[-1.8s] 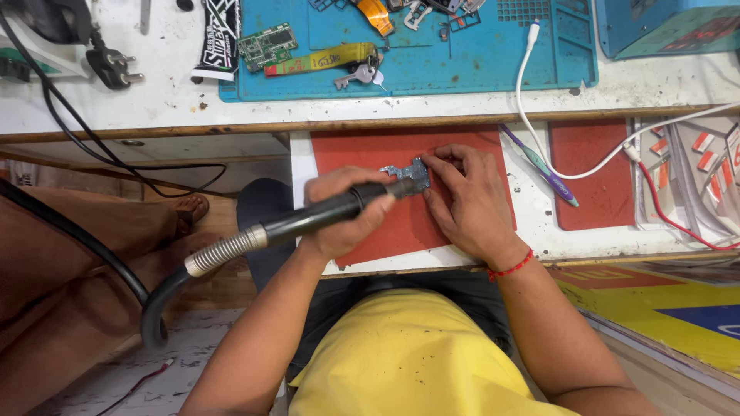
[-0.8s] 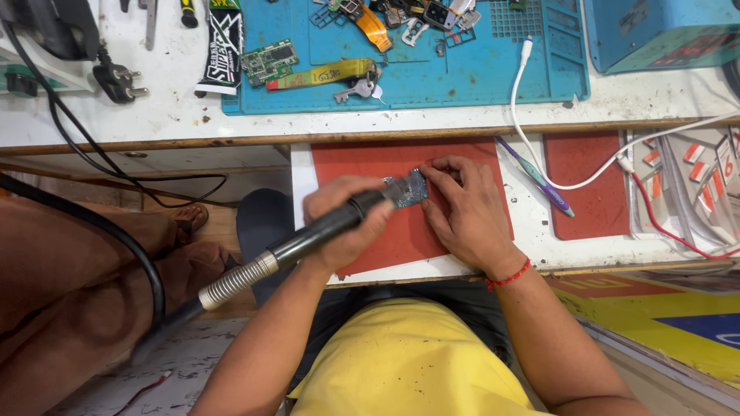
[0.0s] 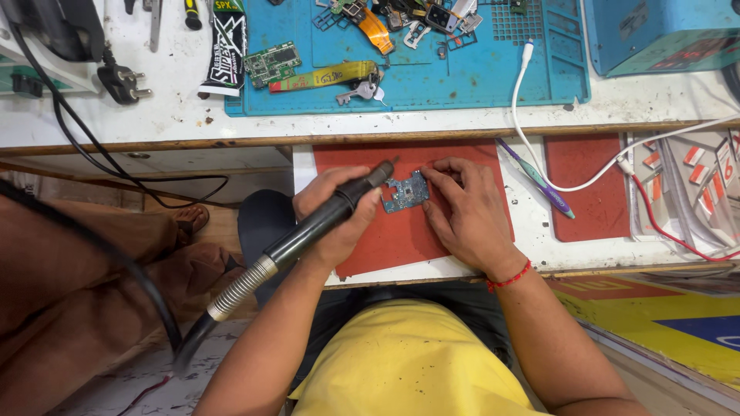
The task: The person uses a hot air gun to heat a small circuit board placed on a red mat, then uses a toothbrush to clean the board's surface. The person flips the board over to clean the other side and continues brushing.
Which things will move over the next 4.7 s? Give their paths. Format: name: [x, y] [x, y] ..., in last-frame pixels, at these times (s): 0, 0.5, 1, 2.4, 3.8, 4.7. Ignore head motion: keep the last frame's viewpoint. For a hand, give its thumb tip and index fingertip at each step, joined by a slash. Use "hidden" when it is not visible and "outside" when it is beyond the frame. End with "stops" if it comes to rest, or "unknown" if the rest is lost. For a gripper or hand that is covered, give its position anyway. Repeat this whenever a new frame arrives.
black hot air gun: [310, 229] [311, 227] [321, 232] [315, 233] [326, 231] [314, 233]
left hand: [376, 192]/[365, 173] [383, 202]/[375, 183] [396, 216]/[389, 194] [394, 219]/[390, 194] [400, 220]/[395, 195] [385, 205]/[374, 184]
right hand: [427, 205]/[424, 169] [426, 207]/[424, 170] [427, 206]/[424, 170] [441, 197]/[426, 158] [433, 198]/[428, 164] [413, 209]/[417, 165]

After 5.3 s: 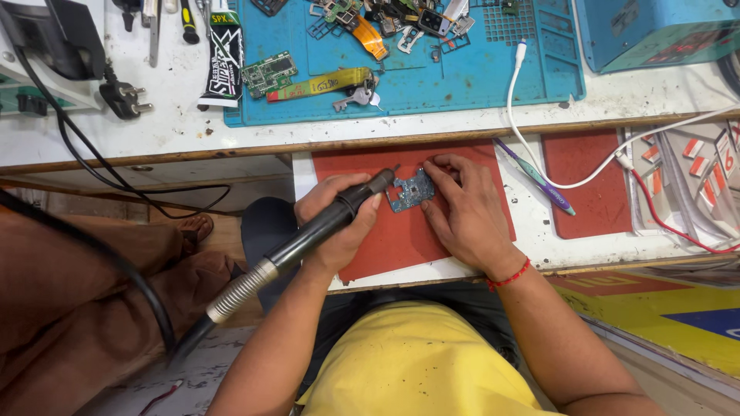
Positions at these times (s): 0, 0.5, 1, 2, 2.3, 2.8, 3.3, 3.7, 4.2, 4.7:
left hand: [378, 197]/[365, 178] [391, 215]/[384, 192] [383, 205]/[373, 182] [392, 215]/[385, 193] [394, 224]/[388, 201] [388, 217]/[383, 197] [378, 200]/[370, 184] [394, 222]/[389, 199] [387, 204]/[379, 185] [379, 195]/[369, 176]

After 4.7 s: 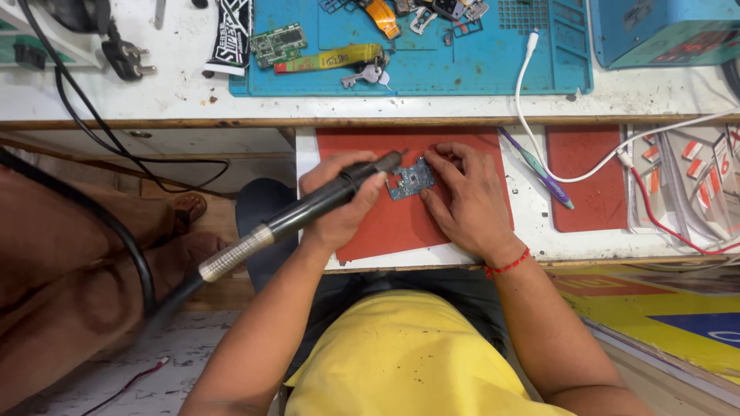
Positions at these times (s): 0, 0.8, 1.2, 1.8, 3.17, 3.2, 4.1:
black hot air gun: [312, 207] [312, 212] [310, 207] [325, 218] [309, 210] stops
left hand: [382, 177]/[373, 158] [391, 196]/[387, 174] [381, 177]/[372, 158] [395, 203]/[389, 179] [386, 182]/[378, 160] [382, 175]/[372, 155] [387, 190]/[381, 171]

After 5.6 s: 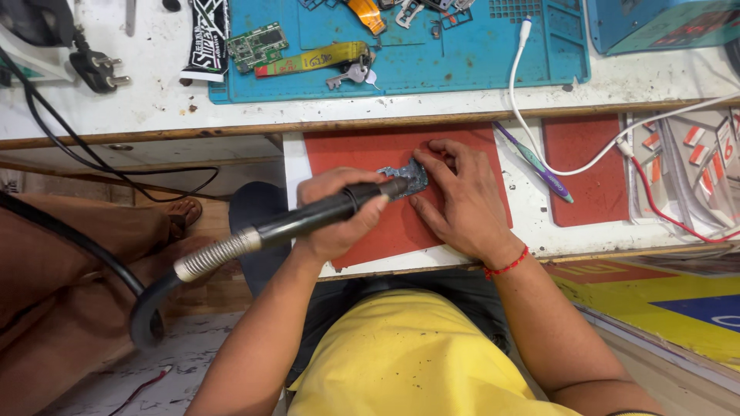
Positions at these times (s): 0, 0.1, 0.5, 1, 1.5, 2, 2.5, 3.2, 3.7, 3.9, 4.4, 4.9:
left hand: [386, 200]/[379, 178] [383, 192]/[374, 171] [390, 208]/[385, 184] [391, 203]/[384, 181] [380, 187]/[369, 164] [382, 186]/[371, 165] [389, 201]/[381, 175] [386, 197]/[380, 176] [393, 215]/[387, 190] [389, 209]/[385, 186] [387, 206]/[384, 182] [382, 187]/[372, 164]

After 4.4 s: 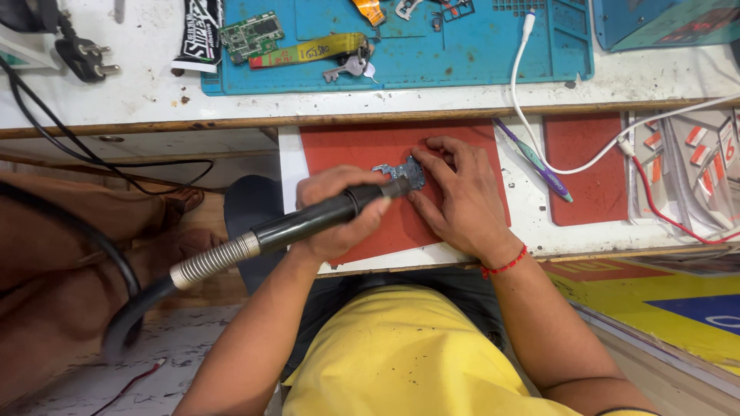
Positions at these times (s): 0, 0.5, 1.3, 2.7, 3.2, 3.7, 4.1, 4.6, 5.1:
left hand: [383, 205]/[380, 181] [379, 186]/[368, 163] [386, 200]/[379, 176] [382, 197]/[376, 176] [385, 202]/[381, 180] [385, 207]/[380, 183] [379, 195]/[370, 172] [380, 202]/[374, 180] [379, 193]/[370, 171]

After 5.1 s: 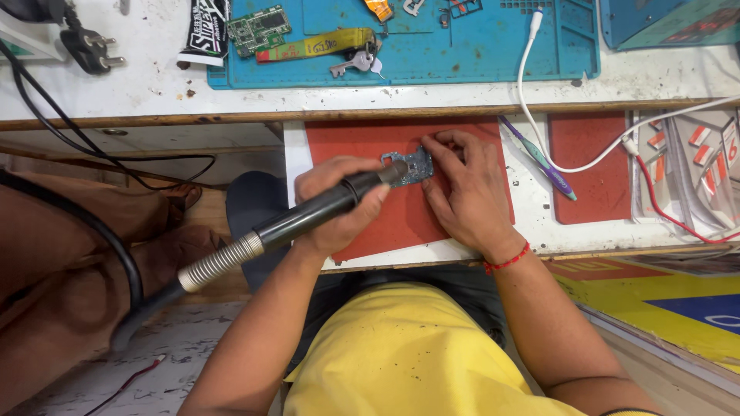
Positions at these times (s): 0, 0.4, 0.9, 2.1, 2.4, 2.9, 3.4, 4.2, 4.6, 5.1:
left hand: [385, 189]/[376, 166] [390, 203]/[383, 175] [384, 184]/[372, 162] [369, 173]/[360, 154] [385, 196]/[378, 173] [388, 199]/[381, 178] [385, 196]/[378, 175] [376, 178]/[364, 158] [383, 184]/[373, 161] [385, 179]/[374, 157]

